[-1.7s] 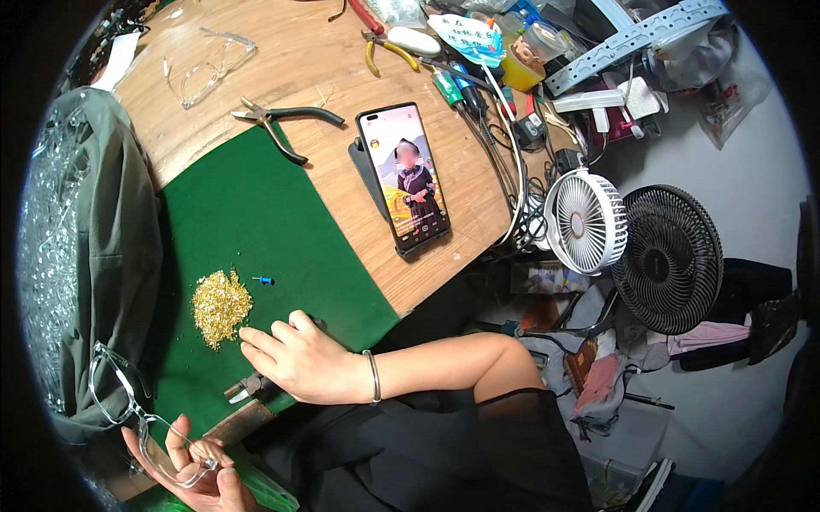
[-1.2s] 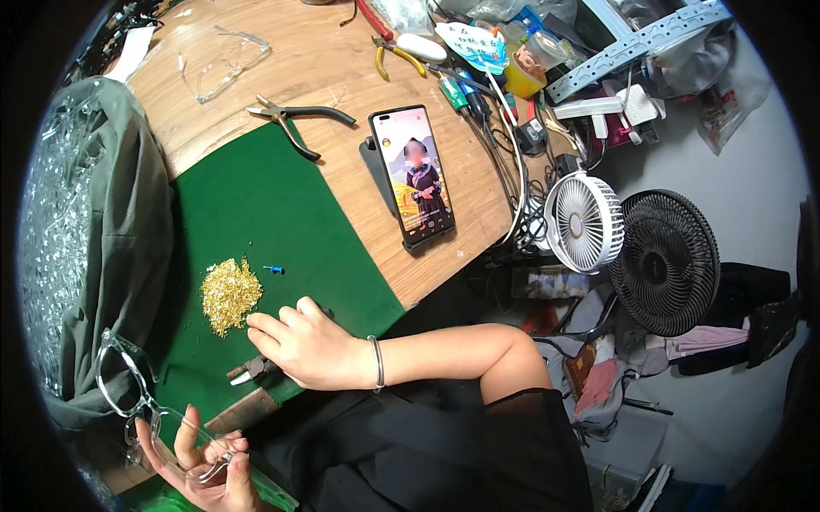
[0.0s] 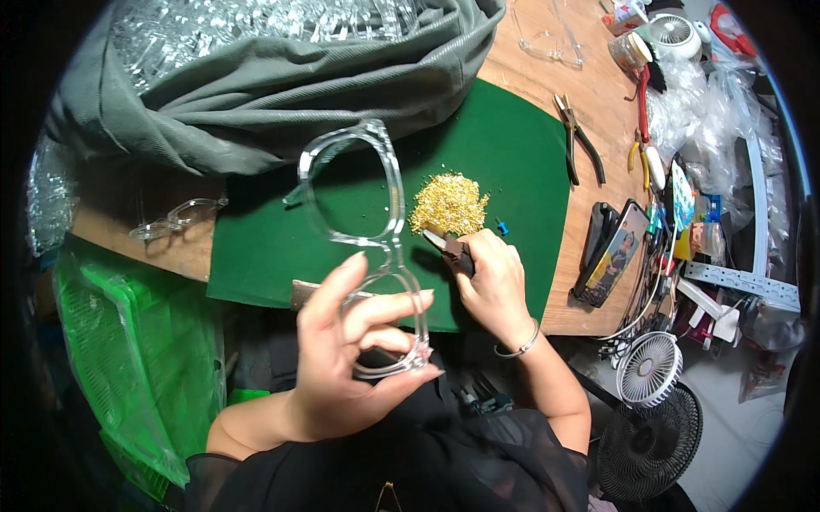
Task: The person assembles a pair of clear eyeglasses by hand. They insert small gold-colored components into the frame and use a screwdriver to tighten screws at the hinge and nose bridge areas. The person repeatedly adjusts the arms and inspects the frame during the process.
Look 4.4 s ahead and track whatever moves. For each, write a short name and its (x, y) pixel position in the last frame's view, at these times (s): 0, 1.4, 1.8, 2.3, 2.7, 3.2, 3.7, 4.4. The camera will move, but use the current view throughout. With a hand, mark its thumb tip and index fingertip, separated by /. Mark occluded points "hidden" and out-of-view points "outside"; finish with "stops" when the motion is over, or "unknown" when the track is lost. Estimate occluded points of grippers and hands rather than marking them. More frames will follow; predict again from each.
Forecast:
clear eyeglass frame: (388, 252) (448, 283) (434, 270) (437, 272) (439, 275) (430, 287) (456, 312) (500, 362)
brown pliers with padded jaws: (457, 253) (506, 385) (510, 387) (512, 390) (507, 393) (485, 380) (458, 381) hidden
left hand: (428, 372)/(357, 252) (442, 374)/(411, 297) (443, 382)/(408, 274) (441, 381)/(405, 277) (438, 381)/(404, 282) (430, 401)/(389, 284) (442, 420)/(418, 321) (443, 406)/(475, 390)
right hand: (459, 266)/(460, 248) (437, 376)/(452, 367) (439, 377)/(451, 372) (437, 383)/(449, 375) (435, 387)/(447, 377) (467, 371)/(468, 352) (467, 373)/(451, 345) (460, 363)/(459, 352)

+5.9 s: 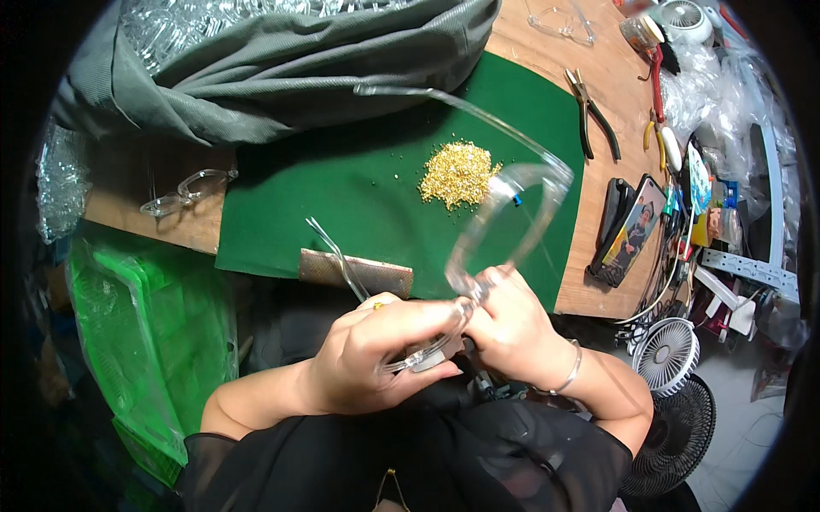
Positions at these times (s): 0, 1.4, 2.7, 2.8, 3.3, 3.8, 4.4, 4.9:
clear eyeglass frame: (474, 293) (377, 227) (457, 234) (458, 233) (467, 236) (468, 234) (470, 250) (487, 276)
brown pliers with padded jaws: (454, 346) (473, 227) (535, 350) (535, 350) (532, 350) (527, 353) (492, 338) (474, 350)
left hand: (444, 371)/(449, 300) (407, 352)/(308, 223) (461, 362)/(417, 247) (467, 360)/(424, 254) (466, 359)/(428, 256) (457, 356)/(427, 247) (455, 390)/(410, 243) (460, 383)/(456, 294)
right hand: (462, 326)/(457, 310) (476, 234)/(475, 218) (459, 353)/(471, 339) (460, 351)/(470, 340) (455, 354)/(466, 342) (452, 356)/(460, 342) (480, 350)/(472, 321) (480, 347)/(469, 320)

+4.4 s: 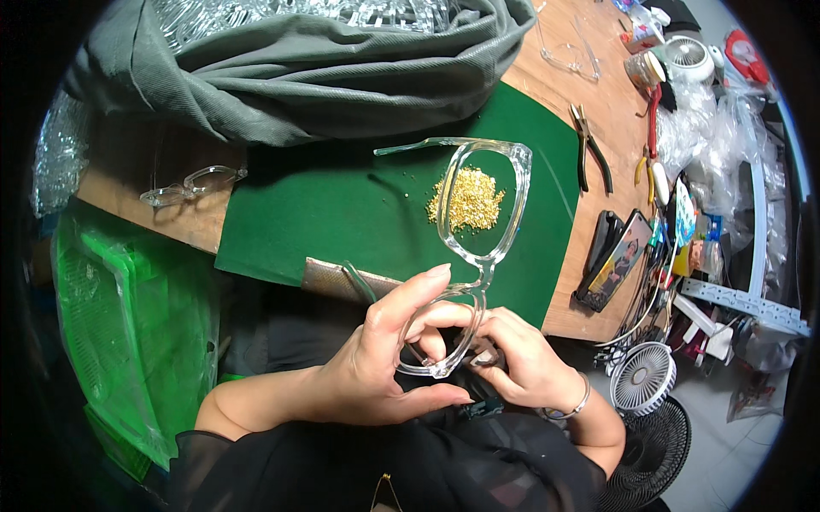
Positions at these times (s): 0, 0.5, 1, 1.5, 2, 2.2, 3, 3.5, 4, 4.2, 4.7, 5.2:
clear eyeglass frame: (483, 274) (494, 298) (516, 328) (468, 275) (369, 200) (334, 183) (289, 315) (296, 318) (317, 348) (315, 341) (318, 334) (333, 363)
brown pliers with padded jaws: (487, 355) (470, 365) (467, 359) (464, 352) (489, 284) (484, 301) (424, 379) (416, 375) (417, 372) (420, 373) (418, 368) (411, 368)
left hand: (455, 402)/(438, 266) (460, 394)/(468, 313) (450, 384)/(490, 345) (455, 394)/(426, 282) (396, 327)/(317, 195) (375, 326)/(288, 175) (381, 340)/(328, 331) (394, 360)/(350, 322) (397, 386)/(373, 314) (398, 389)/(371, 302) (391, 390)/(377, 286) (381, 387)/(381, 289)
right hand: (474, 365)/(470, 338) (475, 362)/(468, 338) (473, 351)/(473, 338) (466, 352)/(461, 317) (460, 295)/(466, 278) (459, 319)/(463, 280) (419, 412)/(387, 418) (409, 403)/(368, 409) (408, 398)/(390, 422) (411, 397)/(397, 425) (408, 388)/(390, 414) (401, 386)/(403, 426)

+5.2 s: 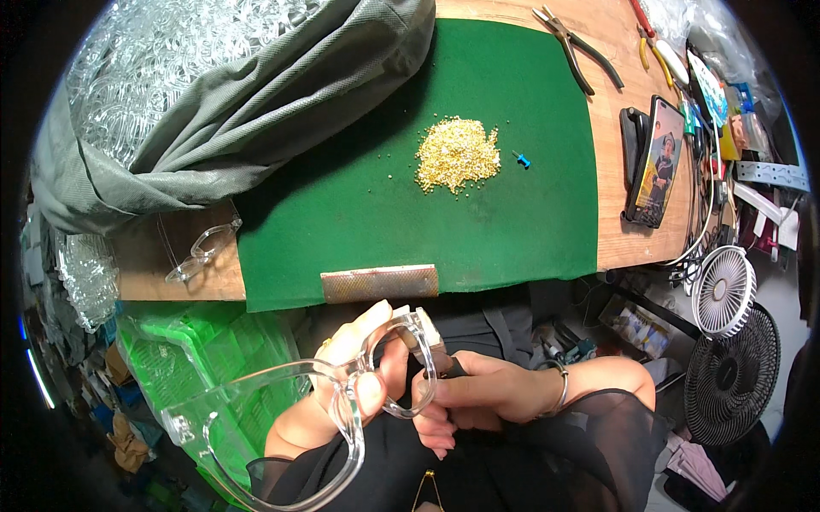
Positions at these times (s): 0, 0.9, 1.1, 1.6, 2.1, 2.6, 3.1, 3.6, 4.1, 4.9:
clear eyeglass frame: (347, 376) (247, 225) (244, 230) (303, 281) (370, 314) (436, 341) (462, 357) (457, 357) (470, 359) (461, 362)
brown pliers with padded jaws: (438, 360) (498, 257) (499, 259) (535, 250) (476, 198) (555, 271) (566, 359) (558, 362) (558, 351) (555, 360)
left hand: (407, 388)/(377, 289) (346, 364)/(246, 217) (339, 370)/(246, 218) (383, 377)/(280, 277) (366, 342)/(374, 342) (459, 365)/(463, 299) (481, 403)/(491, 326) (475, 404)/(488, 328) (474, 396)/(481, 327) (471, 409)/(485, 336)
right hand: (426, 383)/(444, 422) (487, 272)/(480, 260) (489, 272)/(481, 261) (522, 252)/(520, 245) (484, 215)/(480, 196) (483, 280)/(498, 266) (485, 338)/(497, 327) (475, 344)/(489, 328) (473, 340)/(491, 325) (477, 357)/(490, 333)

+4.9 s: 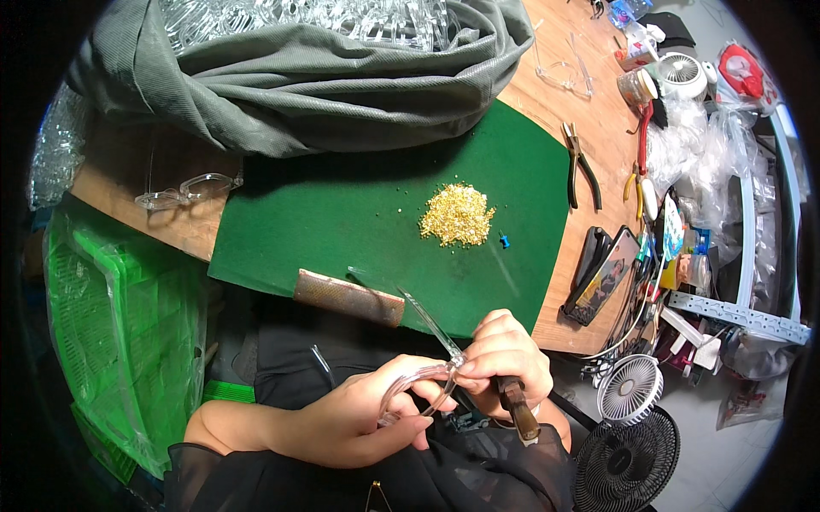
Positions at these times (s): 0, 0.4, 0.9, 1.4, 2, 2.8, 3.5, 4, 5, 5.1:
clear eyeglass frame: (423, 385) (418, 384) (400, 383) (387, 388) (388, 389) (387, 420) (390, 406) (371, 392) (361, 369) (376, 364)
brown pliers with padded jaws: (511, 394) (507, 396) (482, 366) (450, 391) (452, 389) (440, 401) (433, 394) (457, 311) (466, 289) (489, 270)
left hand: (425, 427)/(447, 369) (423, 425)/(445, 368) (404, 423)/(427, 374) (394, 418)/(411, 382) (402, 421)/(422, 386) (389, 430)/(412, 411) (375, 414)/(410, 393) (383, 421)/(409, 342) (377, 403)/(385, 333) (395, 398)/(405, 338)
right hand: (446, 382)/(461, 365) (445, 379)/(457, 363) (456, 382)/(455, 367) (433, 416)/(437, 395) (436, 414)/(428, 409) (442, 400)/(441, 378) (445, 389)/(454, 379) (459, 321)/(456, 294) (475, 304)/(475, 261) (481, 286)/(483, 261)

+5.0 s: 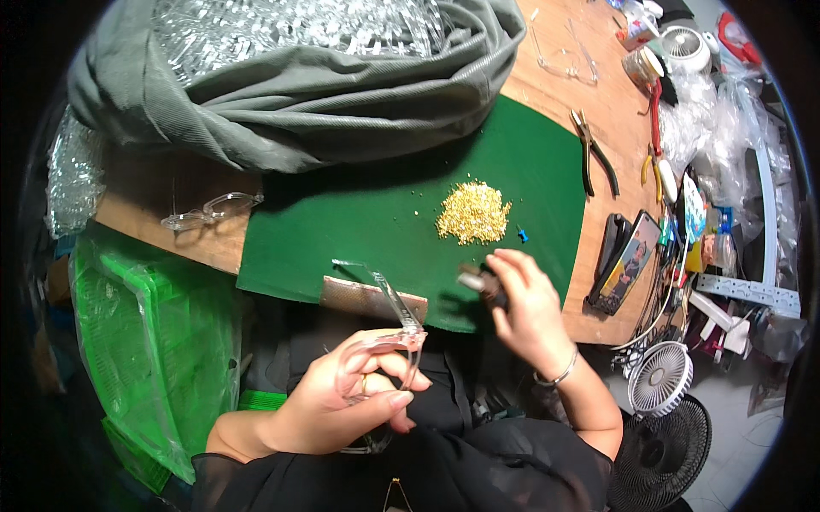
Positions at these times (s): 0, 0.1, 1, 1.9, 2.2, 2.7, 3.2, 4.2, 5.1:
clear eyeglass frame: (384, 369) (399, 363) (448, 381) (448, 385) (443, 384) (443, 386) (433, 390) (413, 396) (421, 410)
brown pliers with padded jaws: (488, 287) (510, 267) (536, 382) (527, 398) (528, 394) (529, 390) (531, 386) (477, 381) (466, 398)
left hand: (400, 402)/(406, 333) (418, 396)/(427, 337) (450, 416)/(467, 364) (448, 421)/(467, 367) (446, 421)/(465, 368) (443, 426)/(464, 368) unknown
right hand: (498, 302)/(494, 259) (503, 284)/(503, 258) (472, 362)/(487, 357) (465, 369)/(479, 366) (463, 370)/(477, 362) (466, 377)/(475, 366) (466, 378)/(478, 366) (476, 393)/(471, 367) (471, 393)/(480, 382)

